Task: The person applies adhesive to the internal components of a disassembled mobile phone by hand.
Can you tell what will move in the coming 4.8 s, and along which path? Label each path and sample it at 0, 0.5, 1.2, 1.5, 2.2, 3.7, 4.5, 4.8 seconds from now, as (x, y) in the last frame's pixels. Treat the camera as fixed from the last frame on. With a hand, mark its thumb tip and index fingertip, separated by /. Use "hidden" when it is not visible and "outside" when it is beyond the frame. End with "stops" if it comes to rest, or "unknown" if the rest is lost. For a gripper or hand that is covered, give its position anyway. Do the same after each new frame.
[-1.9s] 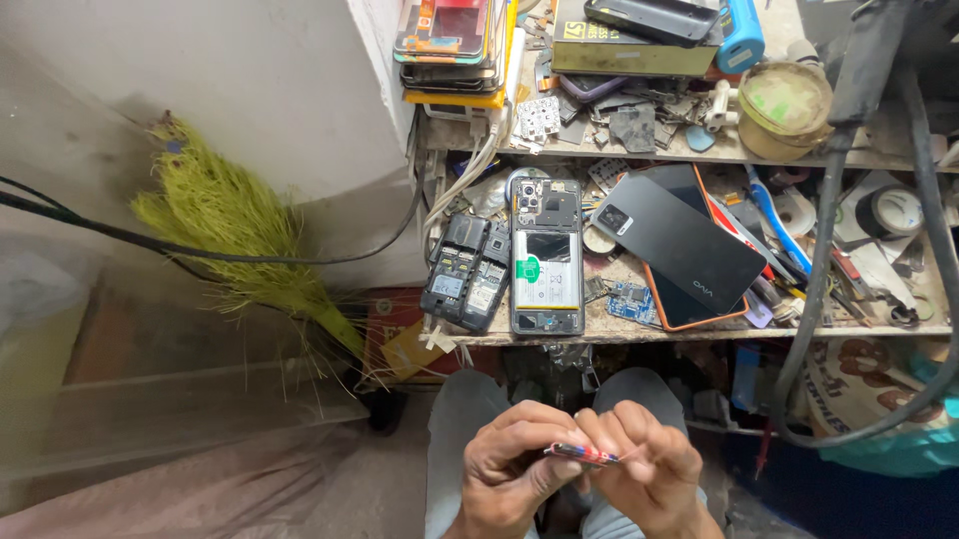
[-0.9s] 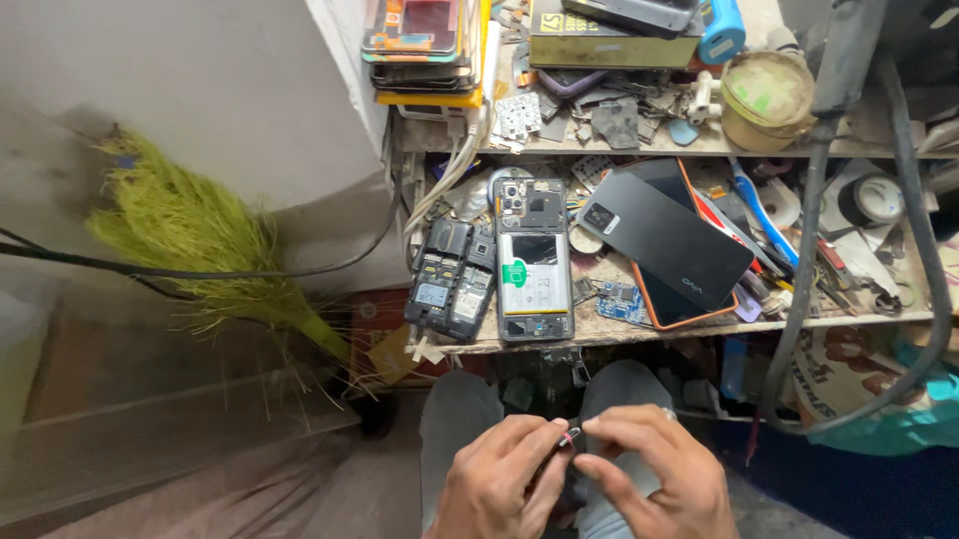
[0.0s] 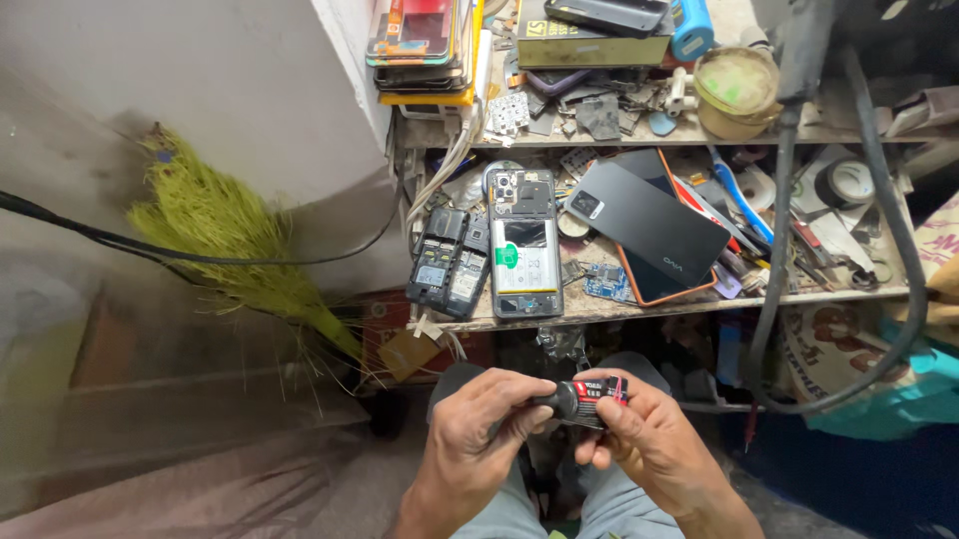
black and red glue tube: (593, 398) (636, 376) (677, 356) (663, 354) (661, 400) (677, 382) (681, 383) (687, 380)
opened smartphone with exposed battery: (523, 243) (523, 243) (523, 243) (523, 243) (523, 243) (532, 231) (537, 226) (524, 224)
small black glue cap: (545, 400) (563, 321) (583, 228) (571, 254) stops
left hand: (548, 416)/(548, 388) (526, 343)/(518, 350) (580, 269)/(588, 248) (622, 338)/(620, 321) (589, 381)/(582, 371) (551, 246)/(487, 214) (551, 235)/(498, 211) (525, 224)/(511, 200)
right hand: (612, 402)/(584, 394) (654, 384)/(628, 377) (688, 368)/(676, 333) (671, 377)/(669, 337) (664, 422)/(652, 380) (686, 395)/(668, 370) (691, 394)/(671, 374) (699, 392)/(677, 370)

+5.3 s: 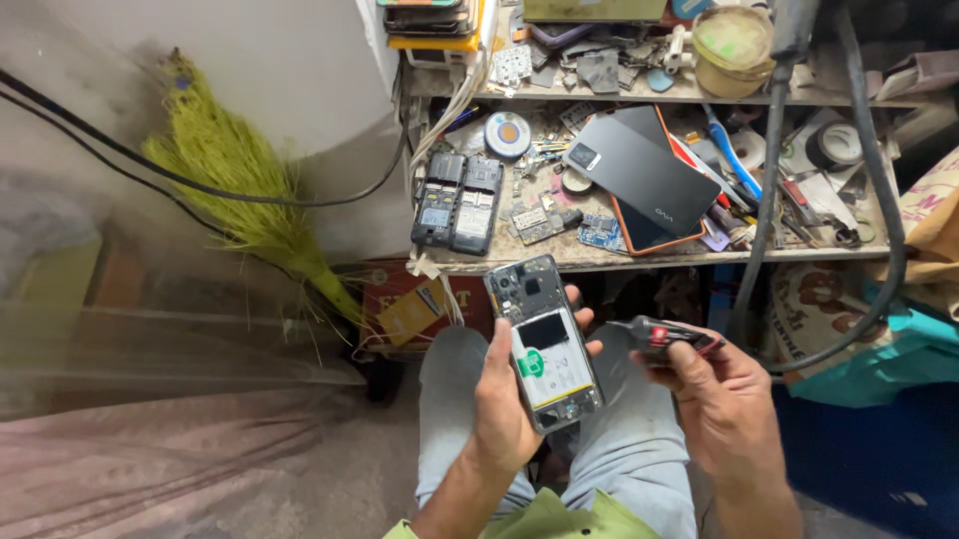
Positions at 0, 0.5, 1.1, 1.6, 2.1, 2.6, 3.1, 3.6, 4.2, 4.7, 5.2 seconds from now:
black and red glue tube: (670, 338) (562, 331) (551, 343) (561, 338) (565, 336) (581, 329) (577, 333) (589, 326) (593, 323) stops
opened smartphone with exposed battery: (544, 344) (546, 380) (547, 385) stops
left hand: (499, 322)/(550, 285) (499, 363)/(556, 347) (507, 373)/(563, 357) (509, 374)/(563, 358) (507, 375)/(562, 357) (506, 378)/(566, 355) (506, 377)/(563, 356) (503, 379)/(560, 348) (500, 379)/(560, 343) stops
right hand: (680, 350)/(665, 335) (559, 345)/(564, 323) (550, 357)/(555, 332) (560, 354)/(567, 330) (565, 350)/(573, 329) (579, 341)/(582, 327) (578, 344)/(583, 329) (586, 336)/(584, 325) (591, 335)/(593, 323) (598, 331)/(605, 317) (598, 338)/(603, 324)

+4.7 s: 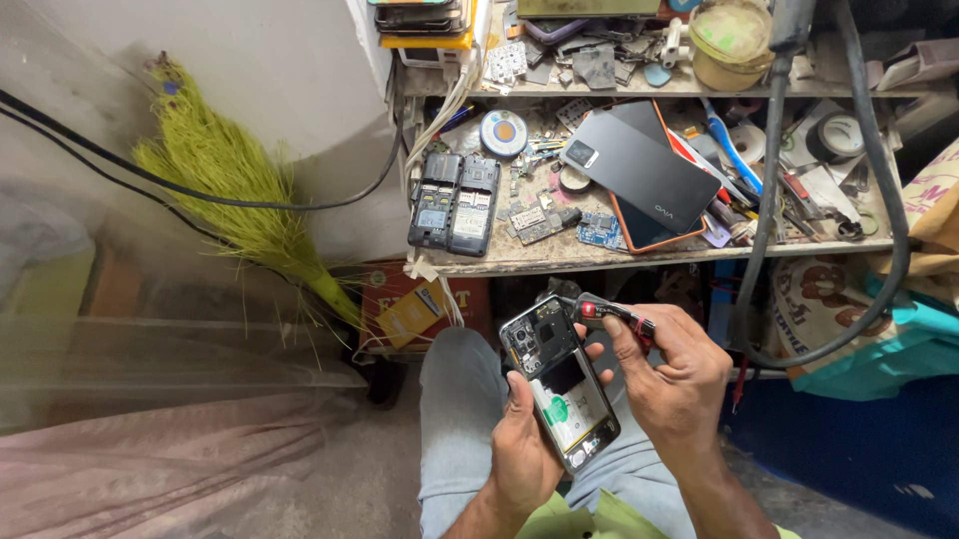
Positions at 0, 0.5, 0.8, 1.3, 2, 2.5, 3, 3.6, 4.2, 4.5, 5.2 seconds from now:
black and red glue tube: (611, 314) (611, 319) (613, 323) (613, 318) (620, 336) (617, 339) (620, 347) (623, 356) (620, 342) (623, 351) (627, 364)
opened smartphone with exposed battery: (559, 383) (558, 382) (557, 382) (559, 384) (555, 379) (552, 375) (549, 371) (546, 369) (553, 375) (548, 373) (544, 370)
left hand: (506, 369)/(570, 332) (504, 368)/(566, 333) (507, 368)/(567, 333) (506, 367)/(570, 333) (500, 363)/(568, 333) (493, 352)/(566, 322) (489, 348)/(563, 317) (486, 346)/(553, 313) (494, 350)/(562, 320) (489, 350)/(558, 318) (482, 346)/(548, 311)
right hand: (610, 324)/(618, 309) (611, 330)/(616, 316) (613, 333)/(617, 319) (613, 330)/(620, 315) (620, 345)/(627, 331) (617, 350)/(622, 336) (620, 355)/(625, 341) (622, 365)/(629, 348) (619, 353)/(627, 339) (620, 362)/(628, 345) (624, 374)/(632, 360)

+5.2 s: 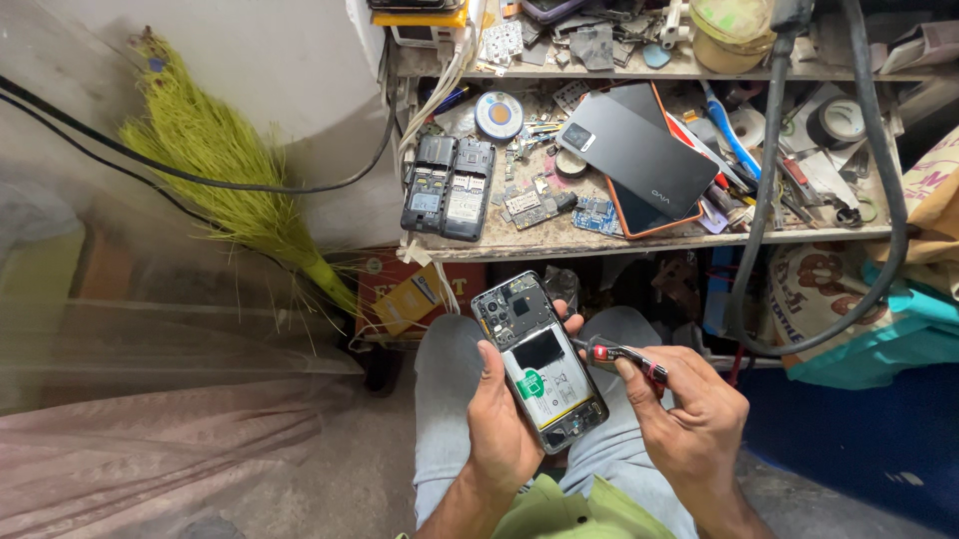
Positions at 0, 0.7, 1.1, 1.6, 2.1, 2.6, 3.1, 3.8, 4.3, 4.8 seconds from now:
black and red glue tube: (623, 356) (624, 354) (626, 362) (628, 371) (628, 380) (630, 386) (634, 397) (642, 409) (643, 418) (642, 385)
opened smartphone with exposed battery: (539, 362) (541, 361) (538, 360) (534, 357) (529, 356) (527, 352) (525, 350) (522, 348) (520, 347) (518, 355)
left hand: (477, 339)/(543, 303) (479, 340)/(545, 302) (475, 337)/(548, 303) (470, 336)/(547, 303) (467, 336)/(543, 301) (463, 334)/(535, 298) (462, 331)/(528, 293) (461, 328)/(527, 290) (456, 330)/(524, 290) (457, 331)/(518, 296)
right hand: (621, 366)/(629, 352) (621, 363)/(632, 350) (623, 371)/(633, 356) (625, 379)/(636, 367) (625, 386)/(635, 371) (628, 394)/(638, 377) (634, 404)/(641, 389) (642, 414)/(647, 400) (644, 424)/(648, 409) (646, 394)/(637, 367)

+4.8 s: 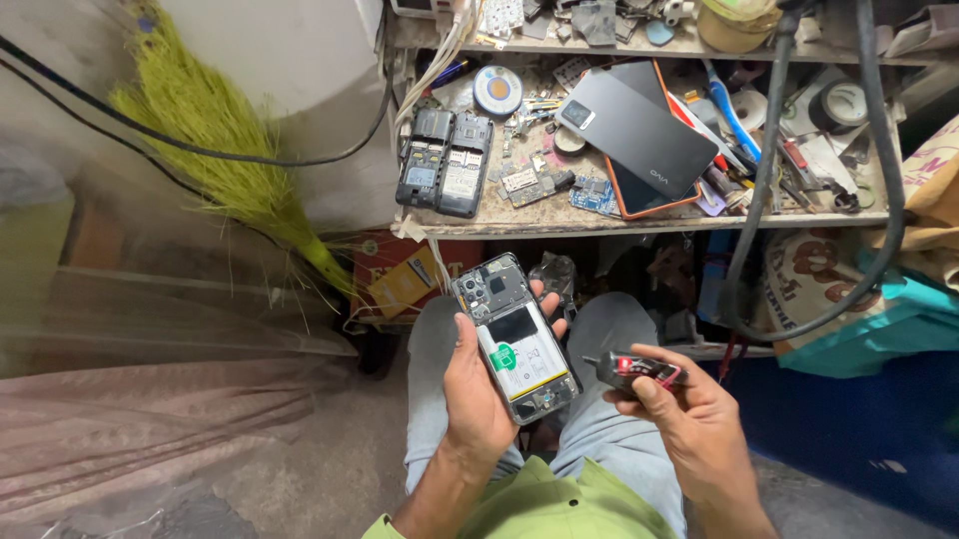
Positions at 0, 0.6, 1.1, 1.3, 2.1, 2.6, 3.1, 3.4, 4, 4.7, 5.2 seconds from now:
black and red glue tube: (640, 371) (598, 343) (595, 347) (593, 347) (595, 352) (601, 365) (602, 369) (607, 377) (614, 393) (622, 408) (623, 411)
left hand: (455, 313)/(517, 279) (451, 322)/(509, 291) (451, 319)/(507, 288) (452, 321)/(508, 288) (451, 321)/(509, 289) (448, 319)/(506, 286) (447, 320)/(507, 287) (445, 317)/(505, 284) (442, 314)/(503, 283) (439, 314)/(500, 280) (433, 307)/(508, 269)
right hand: (643, 380)/(635, 354) (591, 354)/(598, 334) (589, 357)/(592, 337) (587, 358)/(592, 336) (591, 362)/(592, 343) (597, 374)/(598, 354) (597, 378)/(599, 359) (601, 386)/(601, 366) (609, 398)/(609, 380) (616, 414)/(618, 395) (621, 423)/(616, 400)

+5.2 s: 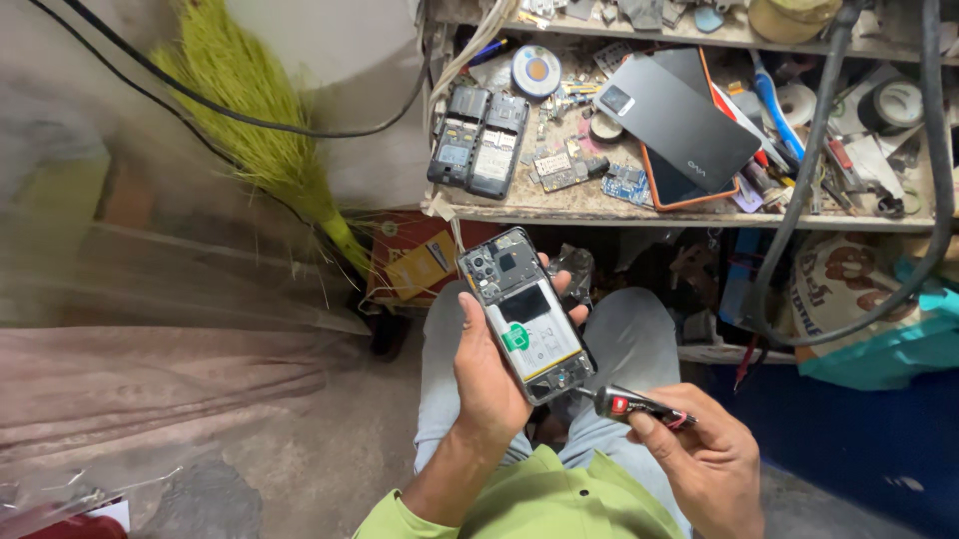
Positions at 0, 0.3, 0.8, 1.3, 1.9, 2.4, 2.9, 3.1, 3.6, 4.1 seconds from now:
black and red glue tube: (641, 409) (657, 347) (640, 332) (637, 331) (643, 344) (639, 318) (642, 311) (642, 305) (642, 305) (659, 292)
opened smartphone with exposed battery: (527, 316) (539, 333) (544, 341) (547, 344) (545, 343) (549, 348) (551, 352) stops
left hand: (457, 293)/(534, 259) (474, 299)/(545, 272) (480, 303)/(557, 285) (484, 305)/(558, 287) (484, 304)/(558, 286) (489, 307)/(565, 296) (490, 311)/(566, 298) stops
right hand: (638, 421)/(634, 397) (653, 359)/(642, 350) (637, 345)/(633, 328) (634, 344)/(631, 327) (639, 353)/(636, 341) (635, 327)/(633, 312) (638, 322)/(636, 309) (638, 316)/(638, 301) (639, 318)/(638, 306) (651, 307)/(649, 295)

